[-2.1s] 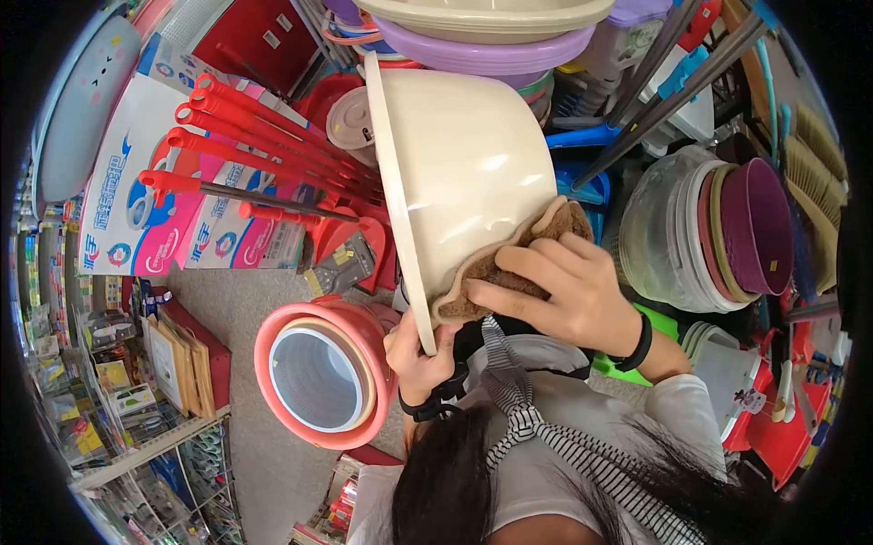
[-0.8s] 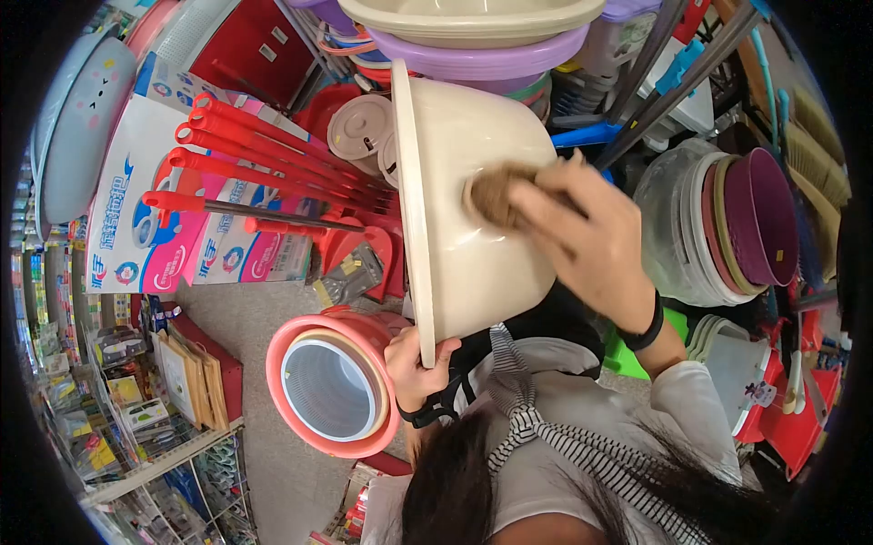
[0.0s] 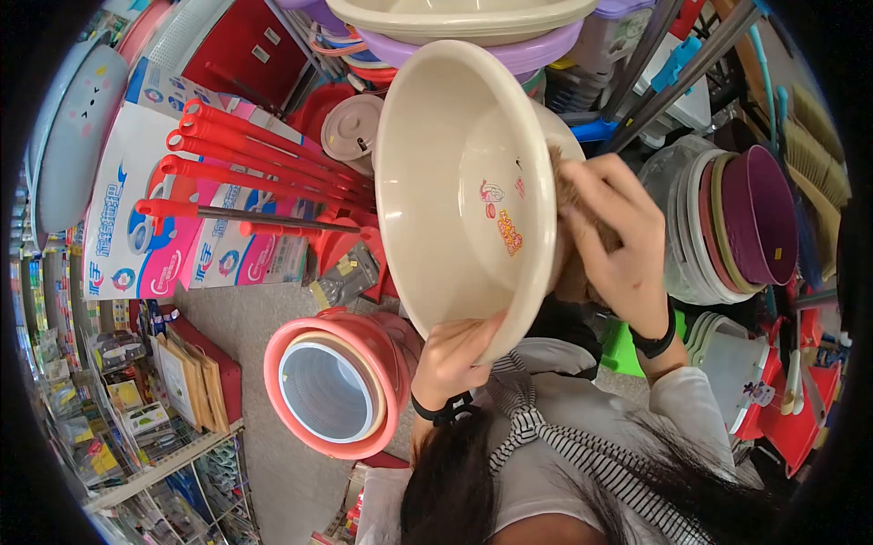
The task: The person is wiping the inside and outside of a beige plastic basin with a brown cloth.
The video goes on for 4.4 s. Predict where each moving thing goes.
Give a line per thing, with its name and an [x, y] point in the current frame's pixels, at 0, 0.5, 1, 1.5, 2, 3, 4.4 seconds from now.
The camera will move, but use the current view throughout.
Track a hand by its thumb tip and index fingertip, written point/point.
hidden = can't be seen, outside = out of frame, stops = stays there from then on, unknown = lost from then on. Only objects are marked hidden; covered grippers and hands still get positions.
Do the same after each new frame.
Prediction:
beige plastic basin: [471, 202] [472, 210] [433, 223] [372, 251] [384, 221] [433, 189] [383, 235]
brown cloth: [576, 225] [588, 268] [542, 317] [497, 329] [487, 303] [499, 215] [504, 313]
left hand: [485, 348]/[501, 313] [499, 356]/[508, 322] [458, 410]/[410, 289] [403, 379]/[385, 315] [417, 372]/[395, 302] [479, 338]/[456, 323] [401, 327]/[366, 273]
right hand: [559, 217]/[559, 170] [534, 292]/[561, 233] [501, 352]/[518, 339] [481, 375]/[475, 356] [478, 346]/[444, 326] [518, 240]/[491, 201] [478, 365]/[476, 343]

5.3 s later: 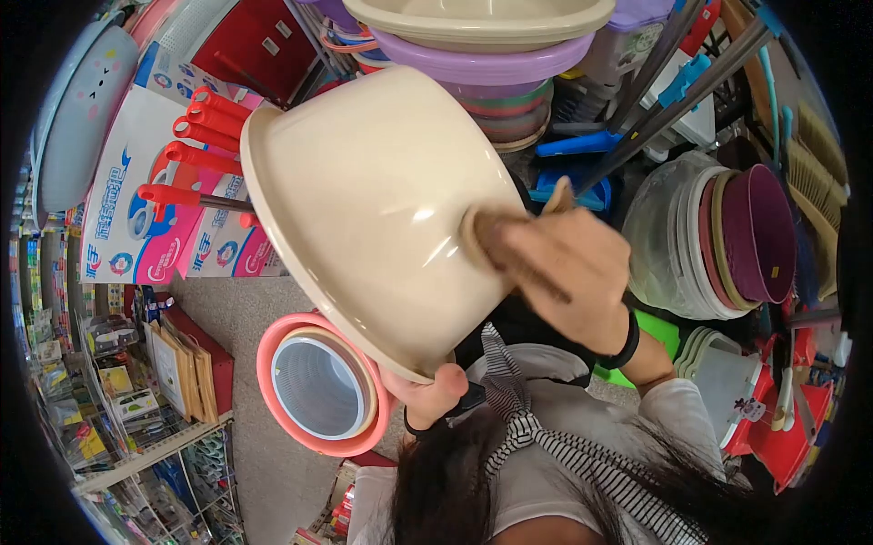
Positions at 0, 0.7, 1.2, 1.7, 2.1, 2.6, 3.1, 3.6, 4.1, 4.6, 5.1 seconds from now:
beige plastic basin: [385, 218] [411, 207] [435, 194] [446, 195] [476, 194] [428, 219] [412, 212] [436, 205] [442, 211] [439, 208] [443, 204]
brown cloth: [511, 245] [476, 251] [488, 251] [531, 237] [554, 309] [503, 336] [496, 255] [475, 251] [477, 240] [494, 270] [472, 240]
left hand: [455, 381]/[391, 302] [490, 347]/[432, 298] [479, 322]/[451, 303] [463, 337]/[470, 305] [486, 363]/[489, 322] [433, 358]/[357, 277] [457, 350]/[388, 282] [466, 329]/[408, 278] [478, 330]/[424, 283] [458, 337]/[419, 294] [461, 334]/[415, 284]
right hand: [514, 262]/[505, 230] [490, 271]/[473, 232] [467, 260]/[472, 225] [509, 226]/[521, 190] [494, 330]/[524, 294] [470, 381]/[469, 362] [492, 267]/[491, 233] [481, 309]/[454, 277] [486, 269]/[469, 224] [497, 297]/[480, 265] [477, 291]/[452, 250]

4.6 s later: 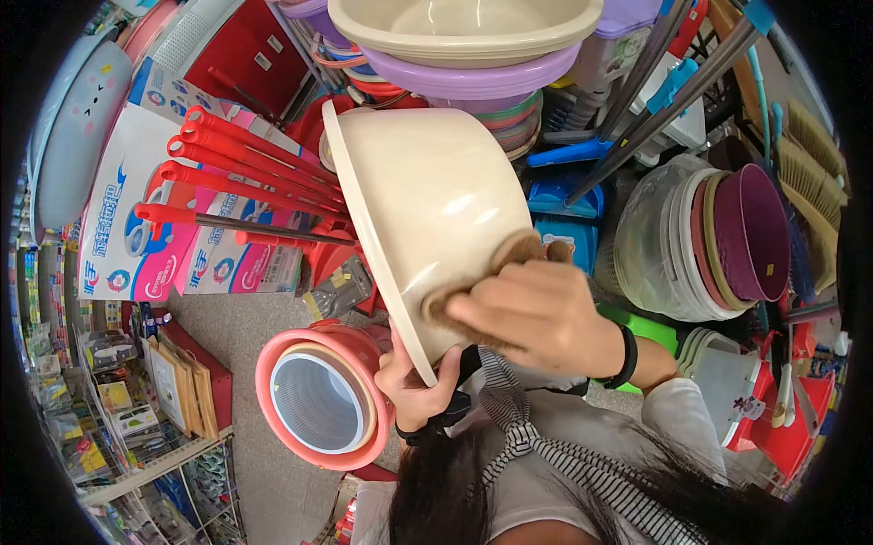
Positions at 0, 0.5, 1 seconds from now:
brown cloth: [484, 286] [461, 258] [535, 222]
left hand: [453, 352]/[412, 311] [455, 348]/[408, 301] [455, 365]/[450, 350]
right hand: [488, 312]/[470, 282] [468, 307]/[441, 269] [505, 210]/[503, 177]

